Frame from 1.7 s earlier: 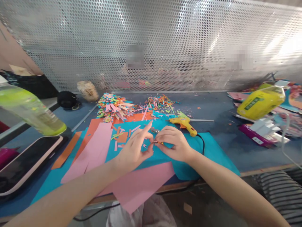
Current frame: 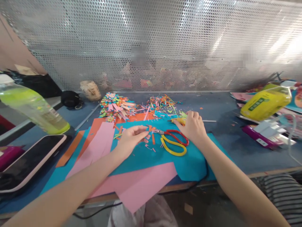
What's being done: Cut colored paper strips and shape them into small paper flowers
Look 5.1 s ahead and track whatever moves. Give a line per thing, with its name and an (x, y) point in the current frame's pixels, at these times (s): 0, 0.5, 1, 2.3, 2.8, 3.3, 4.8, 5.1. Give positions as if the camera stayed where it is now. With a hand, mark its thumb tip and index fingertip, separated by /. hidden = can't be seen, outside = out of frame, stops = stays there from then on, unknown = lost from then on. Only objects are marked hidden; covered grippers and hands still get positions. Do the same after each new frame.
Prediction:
yellow hot glue gun: (182, 122) (186, 118) (169, 115) (167, 118) (167, 118) (168, 117) (183, 122) (183, 122)
small pink and orange paper flower: (150, 129) (147, 126) (145, 127) (144, 126) (144, 126) (145, 126) (160, 138) (164, 133)
left hand: (150, 132)/(148, 128) (145, 128)/(144, 128) (145, 127)/(143, 125) (144, 127)/(142, 125) (145, 126)/(142, 124) (146, 127)/(143, 125) (157, 137)/(156, 135) (158, 140)/(158, 129)
right hand: (175, 122)/(185, 115) (184, 120)/(190, 119) (171, 124)/(177, 118) (172, 125)/(173, 124) (173, 125)/(174, 124) (173, 124)/(174, 123) (163, 138)/(158, 136) (168, 128)/(166, 128)

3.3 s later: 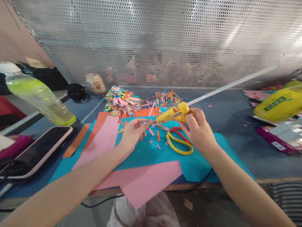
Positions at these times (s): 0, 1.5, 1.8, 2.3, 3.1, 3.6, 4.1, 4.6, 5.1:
yellow hot glue gun: (176, 113) (190, 119) stops
small pink and orange paper flower: (151, 122) (167, 136) (171, 130) (179, 117) (180, 116) (179, 116) (173, 124) (176, 137) (178, 139)
short pink paper strip: hidden hidden hidden hidden hidden (168, 143) (161, 133) (169, 131) (171, 135)
left hand: (152, 123)/(148, 121) (164, 134)/(162, 131) (164, 138)/(164, 126) (167, 142)/(171, 118) (167, 143)/(164, 117) (167, 143)/(162, 117) (160, 132)/(152, 113) (160, 133)/(171, 127) (171, 145)/(182, 143)
right hand: (181, 122)/(182, 121) (169, 135)/(165, 133) (176, 126)/(173, 125) (184, 118)/(184, 118) (184, 118)/(183, 118) (181, 119)/(180, 120) (177, 128)/(174, 128) (184, 139)/(173, 137) (189, 141)/(178, 139)

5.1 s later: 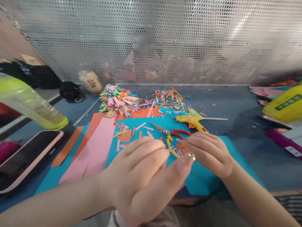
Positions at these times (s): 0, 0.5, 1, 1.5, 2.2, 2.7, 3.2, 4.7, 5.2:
small pink and orange paper flower: (180, 150) (181, 151) (178, 145) (176, 144) (177, 140) (172, 139) (169, 140) (169, 147) (170, 145)
short pink paper strip: (171, 149) (174, 155) (175, 146) (174, 145) (173, 142) hidden hidden hidden hidden
left hand: (171, 161)/(185, 162) (174, 167)/(181, 164) (168, 149)/(165, 108) (169, 144)/(170, 140) (168, 143)/(169, 119) (155, 140)/(160, 124) (156, 146)/(157, 120) (160, 147)/(156, 124) (161, 150)/(157, 124)
right hand: (193, 153)/(180, 150) (194, 154)/(181, 151) (182, 148)/(180, 149) (178, 150)/(179, 151) (181, 147)/(182, 147) (177, 146)/(178, 147) (174, 147)/(175, 146) (173, 150)/(173, 152) (174, 151)/(174, 152)

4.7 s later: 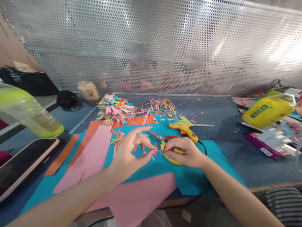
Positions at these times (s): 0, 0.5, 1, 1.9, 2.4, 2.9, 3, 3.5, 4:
small pink and orange paper flower: (162, 149) (162, 148) (162, 146) (163, 140) (157, 149) (156, 150) (156, 151) (160, 143) (167, 158)
left hand: (154, 150)/(151, 130) (155, 153)/(152, 130) (152, 149)/(149, 127) (152, 145)/(159, 137) (154, 139)/(155, 131) (154, 145)/(153, 130) (155, 146)/(154, 131) (152, 140)/(150, 127) (157, 148)/(157, 139)
right hand: (166, 153)/(166, 155) (166, 153)/(166, 154) (167, 152)/(165, 153) (166, 145)/(170, 148) (163, 153)/(163, 155) (163, 155)/(162, 156) (163, 155)/(162, 156) (165, 148)/(164, 150) (174, 154)/(171, 152)

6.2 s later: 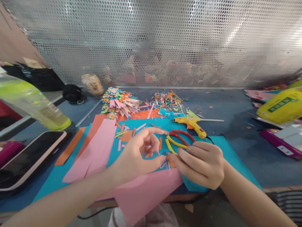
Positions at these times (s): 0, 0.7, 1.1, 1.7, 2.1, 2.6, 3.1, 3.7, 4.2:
small pink and orange paper flower: (168, 162) (173, 129) (166, 137) (165, 142) (165, 143) (164, 143) (173, 126) (170, 132) (168, 133)
left hand: (166, 155)/(164, 135) (142, 119)/(141, 111) (160, 142)/(163, 136) (160, 141)/(159, 145) (159, 140)/(156, 146) (159, 139)/(159, 146) (125, 112)/(124, 104) (156, 136)/(162, 131) (157, 139)/(165, 137)
right hand: (176, 159)/(171, 158) (176, 136)/(179, 140) (171, 144)/(174, 147) (171, 149)/(175, 153) (170, 150)/(174, 153) (171, 151)/(174, 153) (175, 133)/(178, 137) (173, 138)/(176, 141) (172, 140)/(174, 142)

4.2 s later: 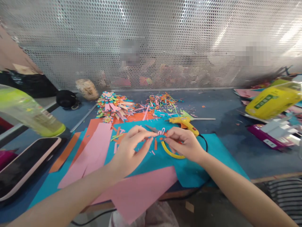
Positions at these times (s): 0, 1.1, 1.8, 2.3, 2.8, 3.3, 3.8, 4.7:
small pink and orange paper flower: (161, 133) (161, 134) (159, 148) (157, 154) (157, 148) (157, 149) (157, 149) (160, 134)
left hand: (150, 139)/(157, 137) (148, 138)/(155, 133) (153, 139)/(152, 146) (151, 138)/(153, 146) (138, 126)/(143, 123) (155, 142)/(152, 154) (152, 137)/(149, 150) (150, 139)/(157, 136)
right hand: (165, 140)/(167, 141) (164, 141)/(169, 143) (169, 145)/(165, 143) (166, 149)/(163, 149) (167, 146)/(162, 145) (167, 146)/(163, 145) (167, 147)/(164, 145) (163, 142)/(165, 142)

